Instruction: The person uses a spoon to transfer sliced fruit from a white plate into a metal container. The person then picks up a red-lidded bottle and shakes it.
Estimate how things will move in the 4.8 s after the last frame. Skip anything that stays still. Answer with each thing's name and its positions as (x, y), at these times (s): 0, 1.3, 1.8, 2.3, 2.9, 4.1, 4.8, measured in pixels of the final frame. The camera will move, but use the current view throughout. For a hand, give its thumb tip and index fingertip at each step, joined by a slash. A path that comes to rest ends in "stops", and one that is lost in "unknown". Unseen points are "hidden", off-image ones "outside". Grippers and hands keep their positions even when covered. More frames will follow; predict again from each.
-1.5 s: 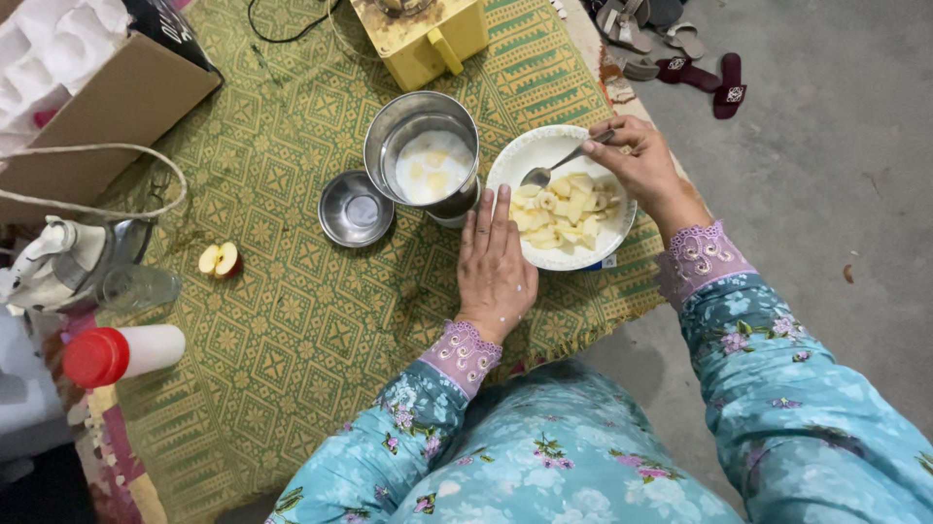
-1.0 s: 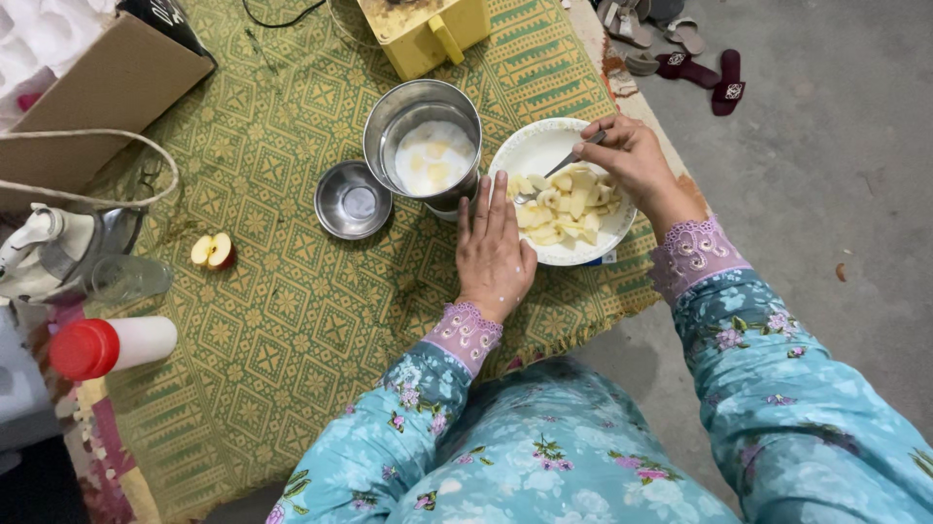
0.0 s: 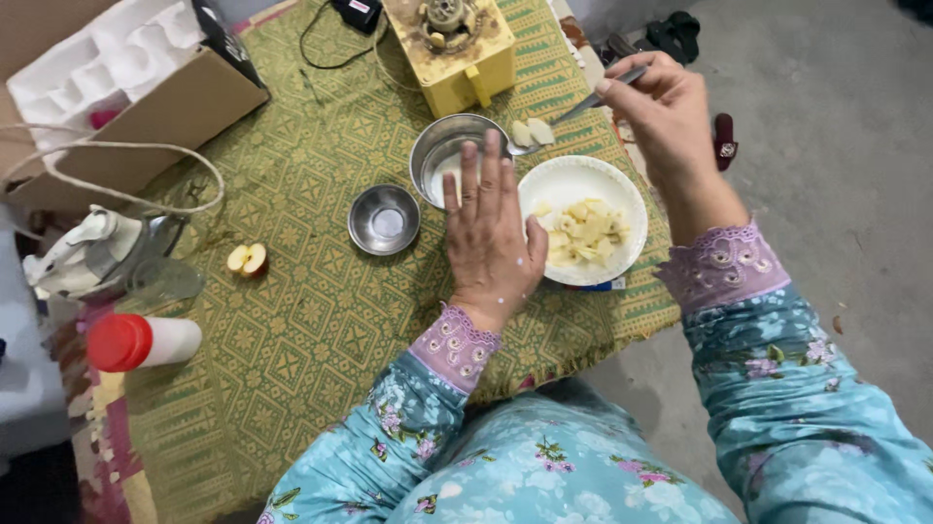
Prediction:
metal spoon: (576, 109) (678, 172) (673, 171) (665, 178) (656, 175) (556, 140) (689, 187)
sliced fruit pieces: (532, 132) (634, 205) (634, 205) (634, 205) (622, 185) (608, 229) (608, 229)
left hand: (531, 218)/(501, 155) (616, 230)/(605, 189) (622, 220)/(614, 186) (620, 221)/(614, 187) (617, 211)/(618, 170) (507, 185)/(491, 123) (608, 224)/(614, 174)
right hand: (605, 90)/(612, 106) (698, 170)/(705, 173) (695, 169)/(698, 169) (688, 175)/(692, 178) (678, 168)/(674, 171) (558, 145)/(565, 135) (713, 176)/(720, 178)

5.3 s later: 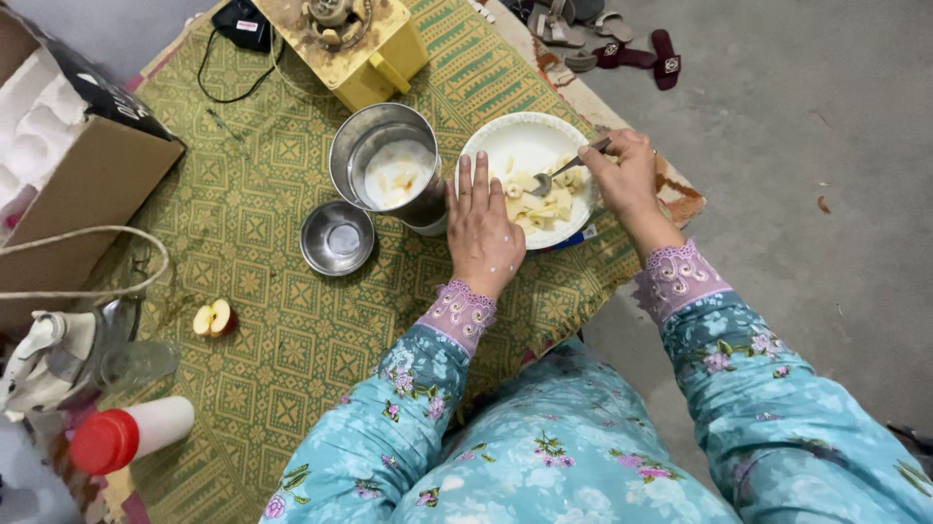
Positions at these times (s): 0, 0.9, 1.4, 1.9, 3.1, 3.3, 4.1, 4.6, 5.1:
metal spoon: (567, 166) (547, 162) (534, 166) (537, 163) (540, 136) (520, 114) (530, 129) (525, 156) (516, 185)
sliced fruit pieces: (542, 201) (542, 201) (542, 201) (542, 201) (500, 159) (470, 141) (523, 220) (523, 220) (480, 195)
left hand: (505, 221)/(492, 178) (494, 232)/(480, 199) (487, 227)/(474, 191) (491, 231)/(475, 188) (494, 230)/(487, 176) (465, 229)/(445, 161) (463, 242)/(447, 185) (527, 246)/(468, 200) (517, 243)/(456, 197)
right hand: (583, 153)/(592, 154) (571, 147)/(575, 148) (553, 152)/(560, 165) (555, 148)/(558, 151) (570, 114)/(584, 123) (547, 88)/(546, 88) (555, 108)/(561, 111) (545, 160)/(544, 149) (539, 187)/(541, 179)

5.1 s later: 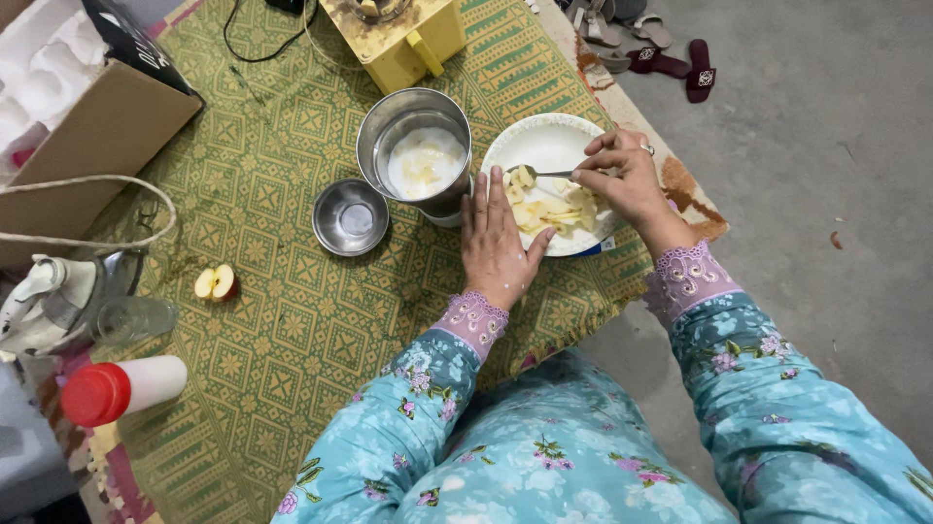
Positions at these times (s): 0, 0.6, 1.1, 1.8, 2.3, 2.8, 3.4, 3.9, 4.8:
metal spoon: (555, 175) (566, 159) (525, 122) (494, 117) (526, 156) (549, 193) (564, 186) (578, 160) (567, 178)
sliced fruit pieces: (519, 180) (531, 165) (488, 126) (552, 207) (552, 207) (552, 207) (552, 207) (552, 207) (532, 181)
left hand: (552, 231)/(498, 178) (565, 224)/(510, 169) (515, 217)/(440, 154) (459, 222)/(401, 167) (508, 241)/(475, 188) (509, 243)/(491, 188) (520, 232)/(508, 176) (556, 236)/(507, 186) (557, 222)/(512, 169)
right hand: (578, 180)/(581, 172) (601, 155)/(594, 152) (573, 105)/(566, 104) (529, 116)/(531, 116) (545, 166)/(547, 155) (572, 194)/(571, 182) (583, 189)/(586, 181) (599, 166)/(604, 163) (594, 177)/(587, 179)

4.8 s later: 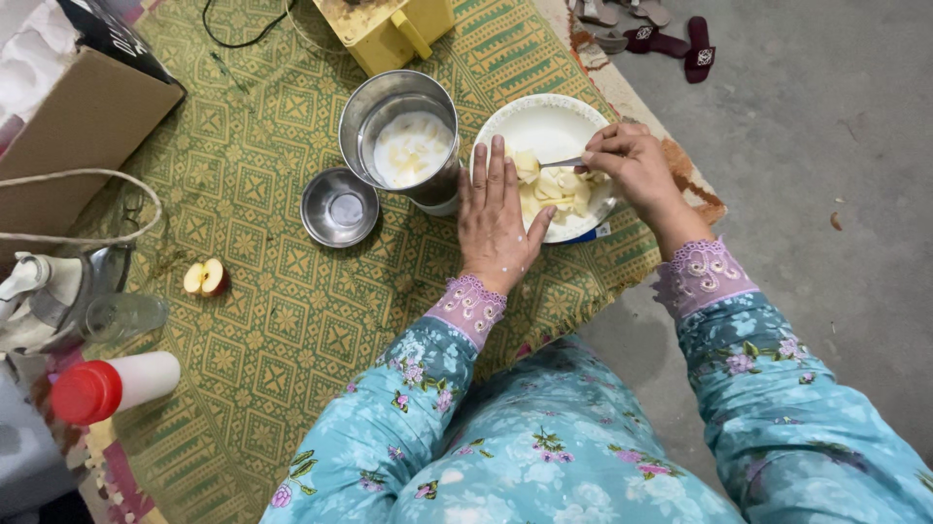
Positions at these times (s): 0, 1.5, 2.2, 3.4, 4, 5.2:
metal spoon: (561, 163) (487, 99) (537, 155) (544, 174) (487, 128) (641, 159)
sliced fruit pieces: (526, 167) (541, 200) (541, 200) (541, 200) (439, 134) (576, 195)
left hand: (552, 208)/(506, 154) (453, 212)/(406, 145) (527, 233)/(483, 177) (537, 226)/(496, 166) (447, 210)/(381, 144) (555, 224)/(533, 169)
right hand: (589, 162)/(582, 164) (525, 96)/(530, 99) (563, 161)/(568, 158) (574, 173)/(568, 178) (530, 125)/(523, 125) (647, 170)/(657, 170)

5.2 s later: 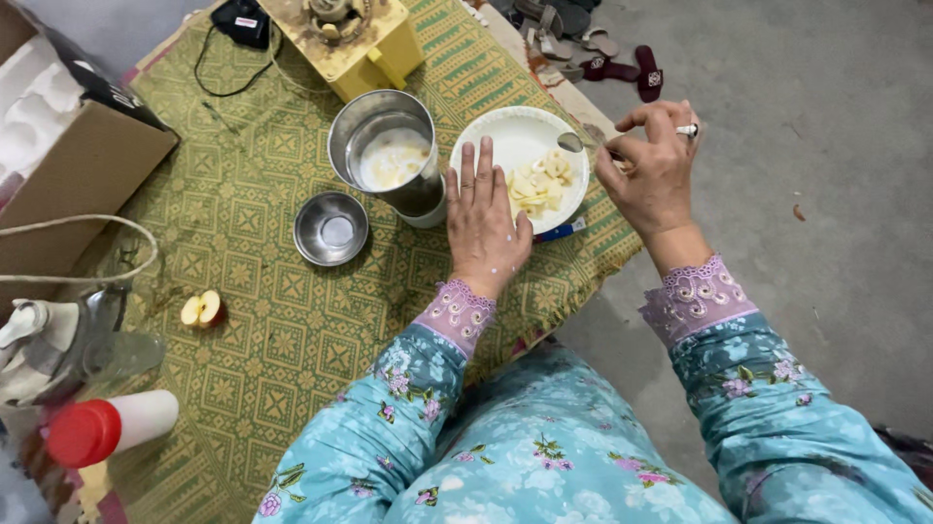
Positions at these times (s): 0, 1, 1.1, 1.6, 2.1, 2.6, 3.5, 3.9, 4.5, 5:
metal spoon: (593, 144) (564, 152) (570, 146) (555, 100) (462, 123) (604, 120) (570, 158) (560, 155) (564, 158) (562, 174)
sliced fruit pieces: (538, 185) (528, 159) (533, 153) (508, 113) (543, 192) stops
left hand: (522, 215)/(495, 165) (524, 197)/(502, 150) (529, 194)/(507, 146) (515, 163)/(482, 95) (429, 178)/(393, 112) (522, 192)/(509, 133) (518, 192)/(502, 154) (515, 198)/(495, 159) (515, 204)/(499, 168) (516, 205)/(510, 172)
right hand: (600, 154)/(609, 153) (594, 147)/(591, 149) (600, 142)/(599, 144) (591, 90)/(591, 91) (480, 134)/(488, 127) (630, 116)/(637, 124) (590, 164)/(594, 165) (582, 159)/(586, 160) (584, 158)/(589, 165) (583, 174)/(591, 177)

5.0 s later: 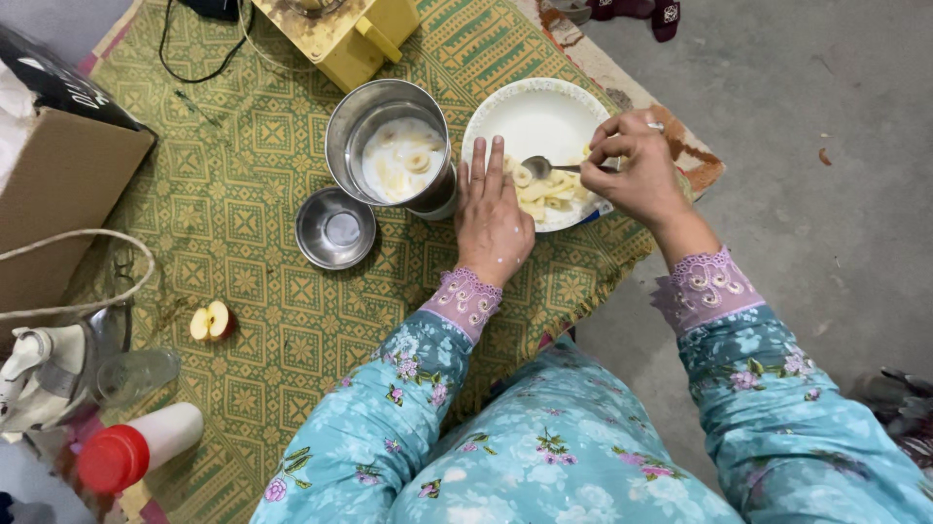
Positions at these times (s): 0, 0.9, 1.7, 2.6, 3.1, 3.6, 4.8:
metal spoon: (564, 169) (568, 130) (473, 136) (529, 171) (542, 156) (441, 149) (611, 157)
sliced fruit pieces: (547, 191) (525, 131) (518, 232) (492, 168) (504, 157) (398, 152) (549, 185)
left hand: (515, 208)/(506, 171) (525, 209)/(517, 130) (433, 218)/(400, 147) (544, 215)/(478, 169) (560, 224)/(490, 162) (438, 228)/(374, 160) (546, 224)/(529, 180)
right hand: (588, 167)/(597, 169) (605, 126)/(603, 131) (506, 127)/(513, 135) (551, 175)/(556, 175) (571, 157)/(567, 157) (477, 148)/(480, 148) (616, 173)/(627, 178)

